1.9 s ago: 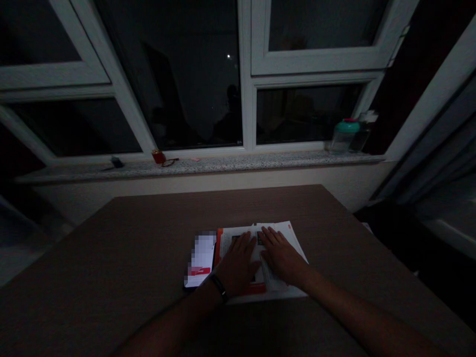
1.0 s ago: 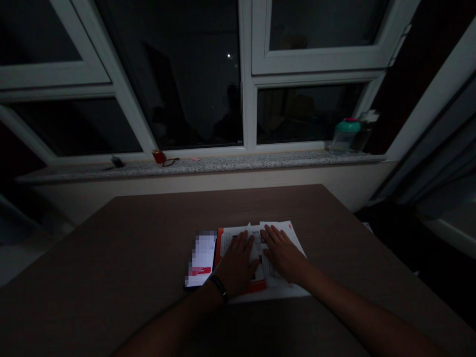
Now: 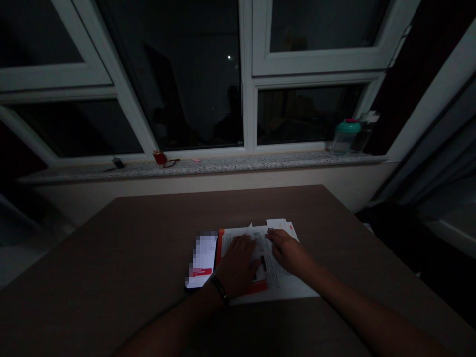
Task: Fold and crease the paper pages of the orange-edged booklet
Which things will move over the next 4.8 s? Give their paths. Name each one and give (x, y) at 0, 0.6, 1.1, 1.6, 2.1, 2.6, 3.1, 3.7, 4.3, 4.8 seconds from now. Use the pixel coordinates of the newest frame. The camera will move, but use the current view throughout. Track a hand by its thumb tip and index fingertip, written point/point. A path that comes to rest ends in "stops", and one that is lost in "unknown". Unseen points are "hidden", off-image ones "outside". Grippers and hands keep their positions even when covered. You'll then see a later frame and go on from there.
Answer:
loose orange-edged printed page: (242, 263) (239, 262) (241, 262) (241, 262) (240, 262) (241, 263) (242, 259) (244, 256) (244, 256) (252, 260)
folded white paper strip: (286, 246) (290, 245) (295, 244) (302, 241) (300, 240) (328, 225) (328, 225) hidden hidden hidden
left hand: (259, 261)/(258, 244) (261, 267)/(260, 244) (263, 267)/(263, 243) (264, 267)/(263, 244) (263, 268)/(262, 244) (263, 268)/(262, 245) (267, 272)/(265, 248) (272, 278)/(267, 247) (264, 262)/(264, 243) (259, 251)/(261, 236)
right hand: (278, 247)/(265, 235) (283, 246)/(269, 242) (272, 250)/(260, 245) (274, 251)/(270, 247) (273, 249)/(272, 245) (273, 250)/(273, 239) (272, 248)/(273, 243) (273, 247)/(273, 242) (276, 245)/(273, 244) (270, 257)/(260, 245)

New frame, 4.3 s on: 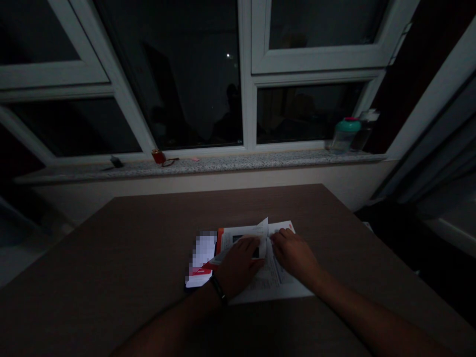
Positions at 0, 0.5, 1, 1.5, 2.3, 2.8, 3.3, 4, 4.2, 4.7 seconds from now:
loose orange-edged printed page: (244, 255) (251, 259) (251, 259) (251, 256) (241, 261) (238, 262) (243, 258) (253, 260) stops
left hand: (264, 261)/(264, 242) (259, 250)/(261, 236) (254, 255)/(263, 246) (253, 261)/(256, 244) (257, 260)/(253, 249) (255, 260)/(255, 247) (262, 267)/(259, 247) (260, 269)/(262, 245) (259, 268)/(263, 240) (260, 269)/(267, 249)
right hand: (276, 244)/(273, 243) (270, 256)/(260, 244) (267, 264)/(255, 241) (280, 245)/(274, 239) (279, 241)/(276, 240) (276, 241)/(275, 239) (278, 239)/(274, 236) (273, 240)/(264, 236) (273, 241)/(263, 238) (273, 244)/(263, 238)

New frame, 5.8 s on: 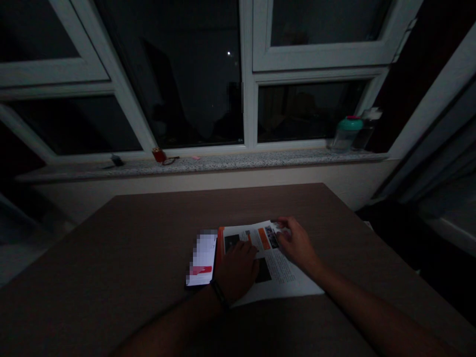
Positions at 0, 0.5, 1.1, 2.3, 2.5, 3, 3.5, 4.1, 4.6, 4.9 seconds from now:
loose orange-edged printed page: (253, 259) (247, 259) (244, 261) (252, 258) (254, 258) (256, 258) (257, 257) (259, 257) (262, 255) (262, 253)
left hand: (257, 260)/(258, 256) (254, 261)/(261, 249) (259, 262)/(261, 255) (259, 263)/(261, 245) (257, 266)/(262, 245) (260, 266)/(263, 247) (259, 264)/(263, 248) (260, 265)/(262, 243) (258, 267)/(266, 246) (259, 265)/(263, 243)
right hand: (282, 233)/(277, 221) (275, 237)/(273, 228) (278, 237)/(275, 232) (283, 236)/(280, 229) (284, 237)/(278, 229) (275, 239)/(265, 235) (272, 249)/(259, 247) (272, 246)/(260, 243) (274, 243)/(262, 240) (271, 248)/(259, 244)

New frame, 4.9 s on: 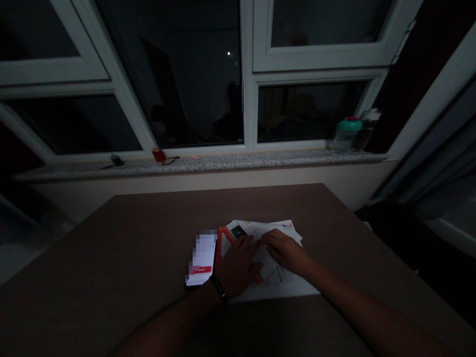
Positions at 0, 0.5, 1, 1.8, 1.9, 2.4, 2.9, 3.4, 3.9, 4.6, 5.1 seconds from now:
left hand: (259, 265)/(263, 243) (260, 269)/(262, 248) (261, 268)/(263, 246) (257, 259)/(260, 252) (258, 259)/(260, 254) (260, 259)/(259, 258) (260, 256)/(258, 260) (259, 257)/(259, 258) (258, 258)/(259, 258) stops
right hand: (271, 248)/(258, 244) (270, 245)/(261, 240) (272, 248)/(262, 245) (267, 250)/(260, 248) (267, 252)/(261, 250) (266, 254)/(263, 255) (265, 258)/(265, 258) (264, 255)/(265, 255) (265, 252)/(266, 252) (265, 258)/(264, 249) (267, 253)/(266, 251)

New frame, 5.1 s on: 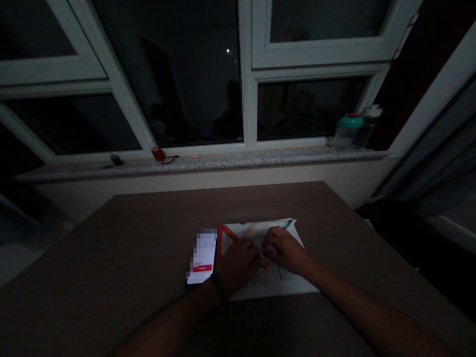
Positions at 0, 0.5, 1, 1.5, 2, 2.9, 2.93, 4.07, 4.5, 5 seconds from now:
left hand: (258, 259)/(257, 260) (258, 259)/(257, 261) (257, 262)/(260, 262) (260, 263)/(262, 263) (259, 263)/(263, 262) (263, 266)/(265, 263) (263, 267)/(264, 262) (261, 266)/(265, 254) (259, 262)/(260, 251) (259, 262)/(260, 250)
right hand: (267, 251)/(266, 249) (267, 259)/(268, 255) (268, 262)/(270, 260) (266, 263)/(269, 262) (267, 263)/(270, 263) (270, 254)/(268, 251) (270, 255)/(268, 251) (269, 260)/(268, 253) stops

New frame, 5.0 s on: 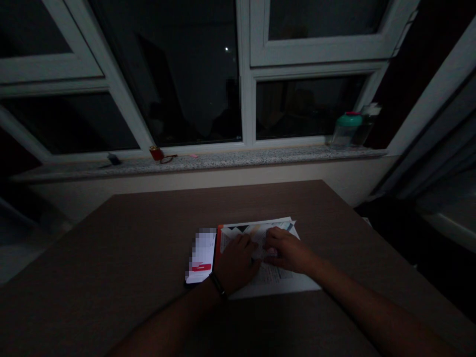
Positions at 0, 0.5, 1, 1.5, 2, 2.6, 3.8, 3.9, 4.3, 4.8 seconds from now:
left hand: (258, 261)/(259, 248) (257, 260)/(260, 249) (257, 261)/(259, 255) (258, 263)/(260, 254) (258, 263)/(260, 253) (265, 272)/(263, 251) (267, 278)/(264, 250) stops
right hand: (268, 261)/(267, 253) (267, 262)/(266, 252) (268, 266)/(268, 258) (268, 265)/(267, 259) (269, 259)/(257, 241) (266, 269)/(253, 238) (263, 252)/(258, 235) (261, 256)/(255, 235) (258, 265)/(248, 234) (260, 259)/(254, 232)

